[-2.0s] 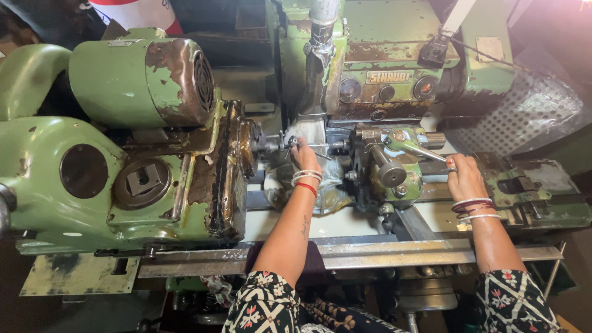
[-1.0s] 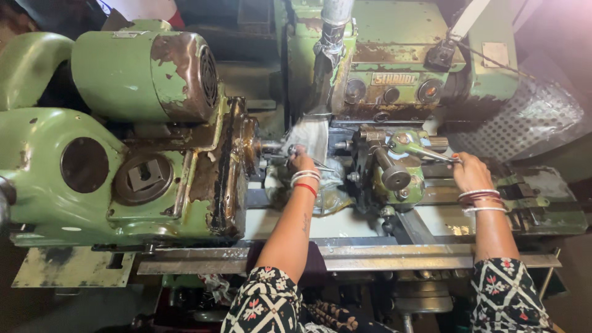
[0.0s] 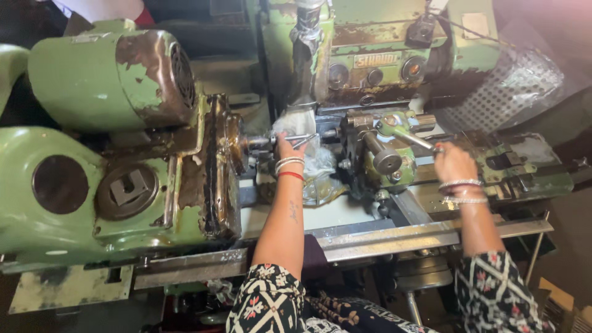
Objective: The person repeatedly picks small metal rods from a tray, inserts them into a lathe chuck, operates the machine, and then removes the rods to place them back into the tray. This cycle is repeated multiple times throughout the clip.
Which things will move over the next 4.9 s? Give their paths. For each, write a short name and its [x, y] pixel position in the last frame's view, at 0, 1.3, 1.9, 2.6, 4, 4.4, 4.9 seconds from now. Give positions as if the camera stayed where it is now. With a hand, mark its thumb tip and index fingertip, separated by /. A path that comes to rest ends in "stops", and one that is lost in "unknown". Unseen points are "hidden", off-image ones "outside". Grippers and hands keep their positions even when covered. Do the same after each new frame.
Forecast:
thin steel rod: [302, 142] hidden [227, 203] outside hidden hidden hidden
small metal clamp ring: hidden hidden [212, 208] outside [276, 289] [257, 288] [231, 312]
left hand: [274, 129]/[284, 127] [329, 159]/[323, 159] [229, 219]/[217, 203] outside outside outside outside

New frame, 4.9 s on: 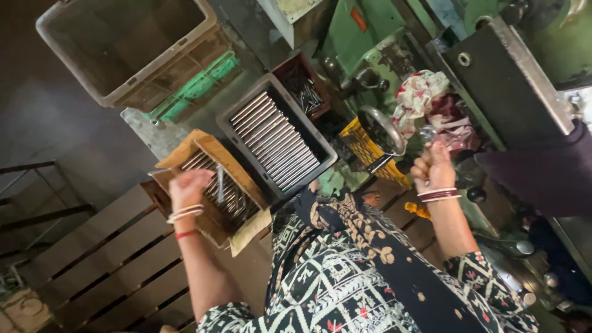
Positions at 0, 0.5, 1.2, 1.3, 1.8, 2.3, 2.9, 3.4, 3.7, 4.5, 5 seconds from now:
thin steel rod: hidden hidden hidden hidden hidden hidden [394, 129] [407, 148] [453, 163] outside outside
small metal clamp ring: [427, 134] [420, 145] [421, 145] [423, 145] [427, 152] [422, 149] [409, 124] [429, 117] [456, 132] outside outside
left hand: [206, 172]/[209, 168] [253, 163]/[243, 153] [240, 189]/[234, 183] [231, 191]/[225, 184] [248, 191]/[231, 190] [227, 190]/[224, 186] [374, 130]/[380, 113] [432, 124]/[439, 111] [470, 153]/[475, 125] outside outside
right hand: [437, 142]/[431, 147] [430, 154]/[423, 159] [432, 153]/[425, 159] [432, 154]/[425, 160] [437, 160]/[430, 166] [433, 157]/[427, 162] [422, 134]/[414, 140] [448, 130]/[444, 130] [457, 136]/[449, 136] [509, 214]/[499, 217] outside

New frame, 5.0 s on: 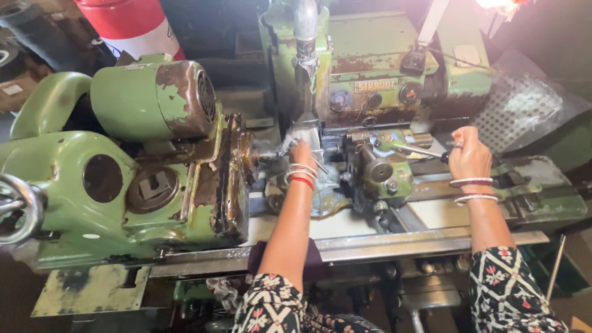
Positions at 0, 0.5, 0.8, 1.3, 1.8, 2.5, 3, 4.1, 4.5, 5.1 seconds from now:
thin steel rod: [311, 151] [311, 151] [312, 152] [308, 153] [309, 167] [308, 165] [306, 168] [120, 331] outside outside
thin steel rod: [314, 160] [315, 157] [315, 158] [305, 148] [305, 155] [304, 150] [305, 153] [298, 152] hidden hidden
small metal clamp ring: [294, 143] [292, 148] [291, 149] [284, 149] [284, 155] [282, 155] [280, 157] [263, 160] hidden hidden
small metal clamp ring: [280, 153] [280, 153] [280, 153] hidden hidden hidden hidden [130, 314] [237, 322] outside
left hand: [300, 131]/[305, 136] [293, 138]/[295, 142] [293, 140]/[295, 142] [285, 135]/[286, 138] [281, 141]/[286, 144] [278, 141]/[288, 139] [279, 142]/[287, 143] [144, 303]/[135, 305] outside outside
right hand: [455, 136]/[455, 136] [438, 155]/[436, 152] [438, 158]/[435, 155] [435, 165]/[438, 165] [444, 158]/[440, 153] [442, 157]/[439, 153] [453, 168]/[451, 153] [346, 308]/[347, 301] [237, 319]/[235, 326] outside

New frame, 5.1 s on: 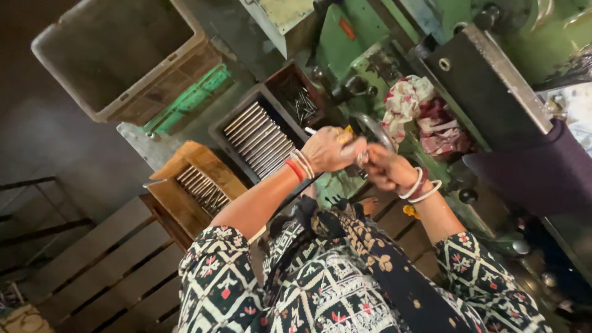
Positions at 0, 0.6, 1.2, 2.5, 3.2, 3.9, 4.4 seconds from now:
thin steel rod: [331, 142] [277, 119] hidden hidden hidden hidden hidden
thin steel rod: hidden hidden hidden [351, 159] [380, 153] hidden hidden
small metal clamp ring: [362, 157] [420, 125] [440, 149] [370, 129] [408, 159] [382, 136] [361, 118]
left hand: [360, 157]/[364, 145] [286, 124]/[287, 120] [205, 190]/[193, 182] [371, 141]/[374, 117] [424, 178]/[428, 160] [450, 208]/[444, 201] [390, 110]/[371, 115]
right hand: [371, 153]/[367, 161] [426, 136]/[423, 141] [446, 158]/[440, 162] [380, 138]/[374, 144] [423, 175]/[420, 185] [446, 200]/[431, 218] outside

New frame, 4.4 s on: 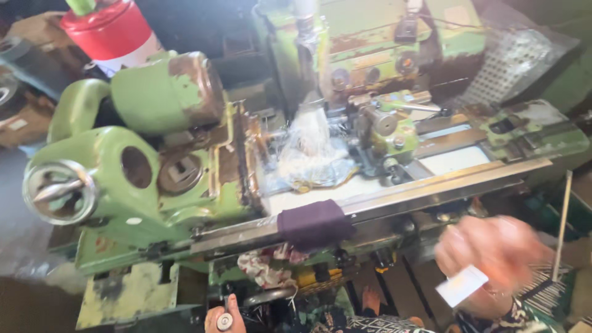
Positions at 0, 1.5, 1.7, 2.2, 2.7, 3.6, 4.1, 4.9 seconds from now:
thin steel rod: hidden [282, 174] [299, 155] [324, 128] [322, 128] [317, 127] stops
small metal clamp ring: [225, 322] [268, 196] [275, 115] [308, 119] [303, 124] [298, 125] [294, 133] [291, 134]
left hand: [234, 293]/[227, 311] [294, 159]/[290, 171] [291, 104]/[295, 118] [314, 110]/[317, 113] [307, 116]/[308, 120] [300, 115]/[301, 119] [294, 120]/[296, 124] [289, 121]/[295, 121]
right hand: [527, 239]/[513, 253] [567, 132]/[560, 152] [493, 47]/[487, 63] [462, 85]/[458, 83] [440, 109]/[434, 105] [435, 112]/[432, 116] [443, 107]/[439, 105] [438, 115]/[436, 110]

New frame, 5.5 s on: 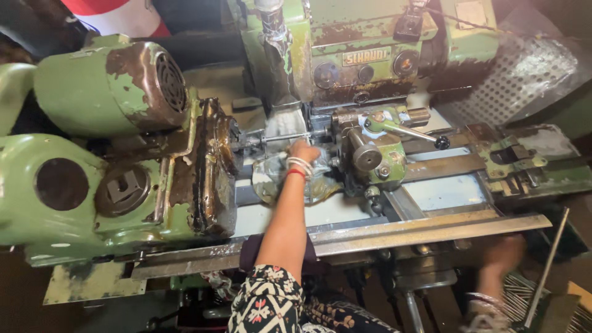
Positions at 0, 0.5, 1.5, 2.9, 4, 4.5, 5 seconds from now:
thin steel rod: [225, 189] [129, 263] outside hidden hidden hidden hidden
small metal clamp ring: hidden [134, 248] outside [238, 295] outside outside outside
left hand: [314, 148]/[305, 144] [163, 244]/[153, 234] outside outside outside outside outside
right hand: [505, 232]/[510, 224] [409, 265]/[410, 259] outside [287, 260]/[287, 266] [224, 313]/[227, 318] [224, 327]/outside outside

